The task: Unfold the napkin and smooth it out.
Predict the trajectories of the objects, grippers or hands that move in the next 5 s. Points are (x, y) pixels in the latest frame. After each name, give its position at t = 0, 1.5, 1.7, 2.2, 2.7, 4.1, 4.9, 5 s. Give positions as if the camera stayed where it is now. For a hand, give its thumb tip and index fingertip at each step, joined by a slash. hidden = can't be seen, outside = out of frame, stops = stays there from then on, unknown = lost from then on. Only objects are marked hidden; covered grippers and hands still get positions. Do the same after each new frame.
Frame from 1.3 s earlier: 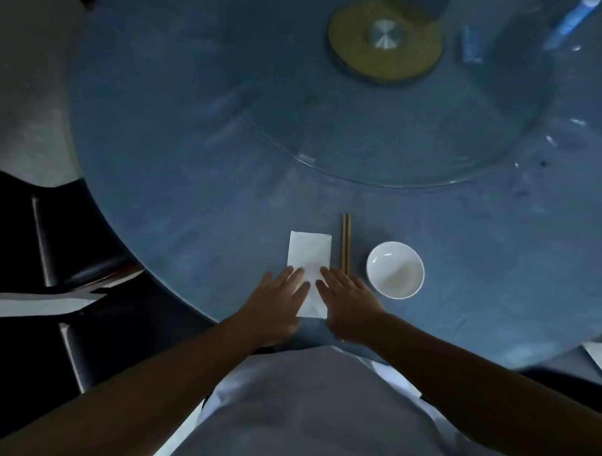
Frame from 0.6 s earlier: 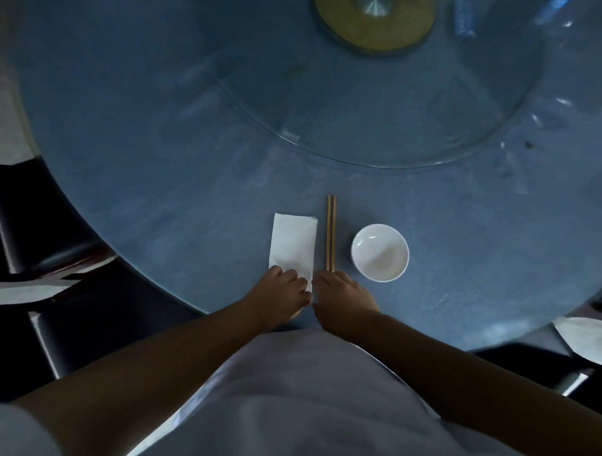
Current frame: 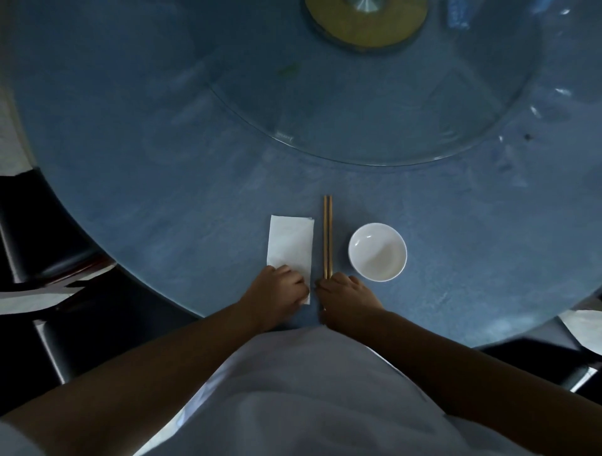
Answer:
white paper napkin: (290, 258) (267, 259) (265, 262) (266, 263) (264, 264) (234, 227) stops
left hand: (298, 295)/(296, 298) (236, 289)/(231, 294) (226, 294)/(222, 300) (238, 232)/(242, 232) (232, 223)/(228, 214) (227, 236)/(222, 207) (217, 263)/(206, 230) (206, 264)/(191, 233)
right hand: (325, 310)/(322, 299) (320, 314)/(310, 287) (320, 313)/(311, 291) (322, 310)/(314, 298) (307, 295)/(310, 289) (230, 228)/(237, 201) (253, 257)/(260, 223) (266, 254)/(273, 218)

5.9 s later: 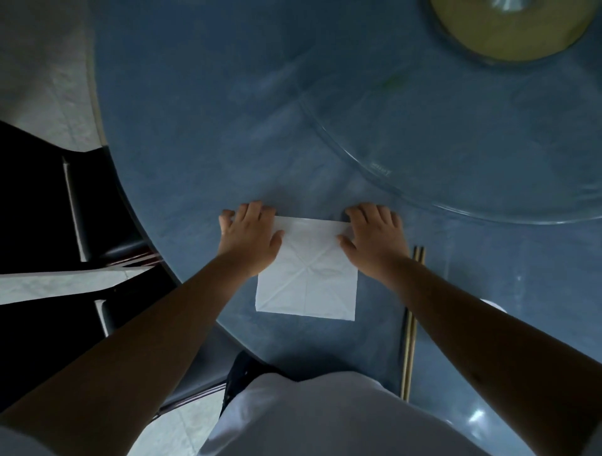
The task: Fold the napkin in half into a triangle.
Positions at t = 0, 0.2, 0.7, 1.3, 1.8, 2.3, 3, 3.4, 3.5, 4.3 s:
white paper napkin: (308, 268) (307, 269) (308, 268) (308, 274) (323, 275) (331, 299) (317, 280) (316, 279) (317, 278) (314, 311)
left hand: (277, 231)/(269, 216) (277, 229)/(274, 218) (287, 231)/(283, 221) (289, 239)/(298, 211) (306, 273)/(306, 260) (304, 311)/(295, 303) (289, 254)/(286, 255) (299, 243)/(298, 234) (301, 242)/(299, 239) (275, 303)/(282, 298)
right hand: (343, 239)/(352, 215) (342, 238)/(348, 216) (340, 234)/(344, 208) (312, 248)/(314, 234) (342, 253)/(347, 247) (370, 300)/(374, 297) (345, 259)/(354, 260) (343, 244)/(347, 246) (344, 243)/(347, 246) (349, 314)/(348, 291)

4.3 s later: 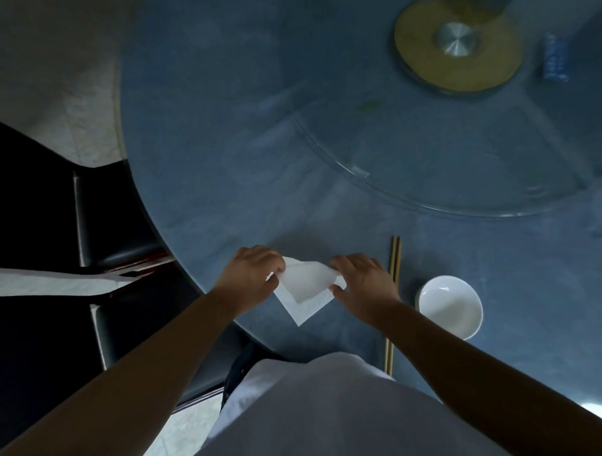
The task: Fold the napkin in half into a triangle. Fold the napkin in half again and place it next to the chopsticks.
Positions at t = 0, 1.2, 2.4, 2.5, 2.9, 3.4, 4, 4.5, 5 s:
white paper napkin: (305, 285) (303, 284) (305, 284) (305, 285) (301, 283) (302, 283) (301, 276) (286, 257) (303, 260)
left hand: (270, 276)/(276, 273) (255, 255)/(256, 260) (257, 255)/(256, 254) (262, 257)/(260, 250) (256, 255)/(255, 257) (273, 264)/(267, 269) (274, 254)/(272, 254) (281, 211)/(280, 213) (302, 218)/(294, 222)
right hand: (336, 288)/(334, 268) (353, 277)/(358, 277) (355, 268)/(361, 260) (347, 274)/(350, 256) (327, 309)/(326, 271) (322, 318)/(319, 287) (319, 297)/(323, 259) (312, 284)/(313, 287) (322, 300)/(319, 310)

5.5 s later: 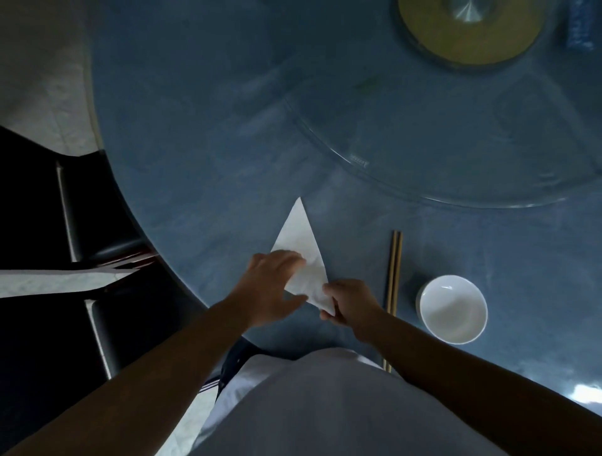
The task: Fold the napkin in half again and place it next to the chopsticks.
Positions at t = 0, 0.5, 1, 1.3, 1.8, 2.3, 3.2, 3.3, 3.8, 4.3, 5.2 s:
left hand: (303, 295)/(302, 262) (286, 306)/(293, 292) (280, 289)/(285, 283) (281, 275)/(277, 274) (269, 274)/(270, 266) (266, 277)/(264, 266) (289, 326)/(269, 284) (287, 328)/(266, 287) (269, 320)/(270, 293) (268, 284)/(259, 273) (278, 275)/(270, 281)
right hand: (324, 291)/(321, 301) (319, 300)/(315, 308) (317, 305)/(307, 281) (307, 264)/(323, 278) (315, 249)/(321, 266) (322, 251)/(325, 248) (318, 280)/(323, 244) (317, 267)/(325, 233) (313, 223)/(320, 209) (310, 238)/(307, 222) (304, 249)/(292, 218)

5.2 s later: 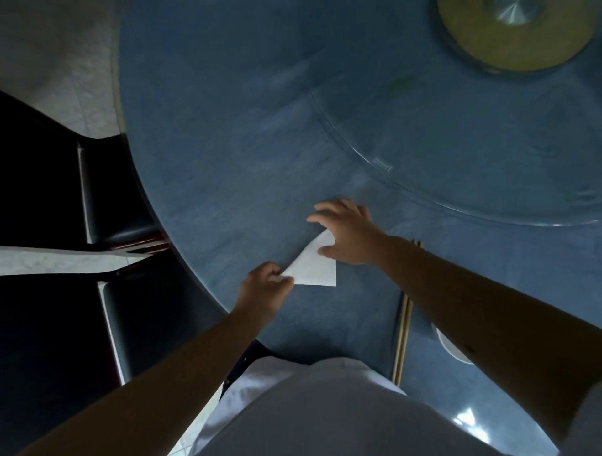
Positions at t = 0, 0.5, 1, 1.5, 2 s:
white paper napkin: (315, 266) (313, 278) (341, 291) (372, 316) (369, 315)
left hand: (291, 277)/(283, 283) (297, 262)/(297, 262) (328, 245)/(342, 244) (386, 266)/(378, 275) (391, 271)/(383, 278)
right hand: (320, 253)/(309, 220) (328, 277)/(333, 272) (370, 319)/(370, 333) (393, 355)/(394, 375) (375, 362)/(371, 375)

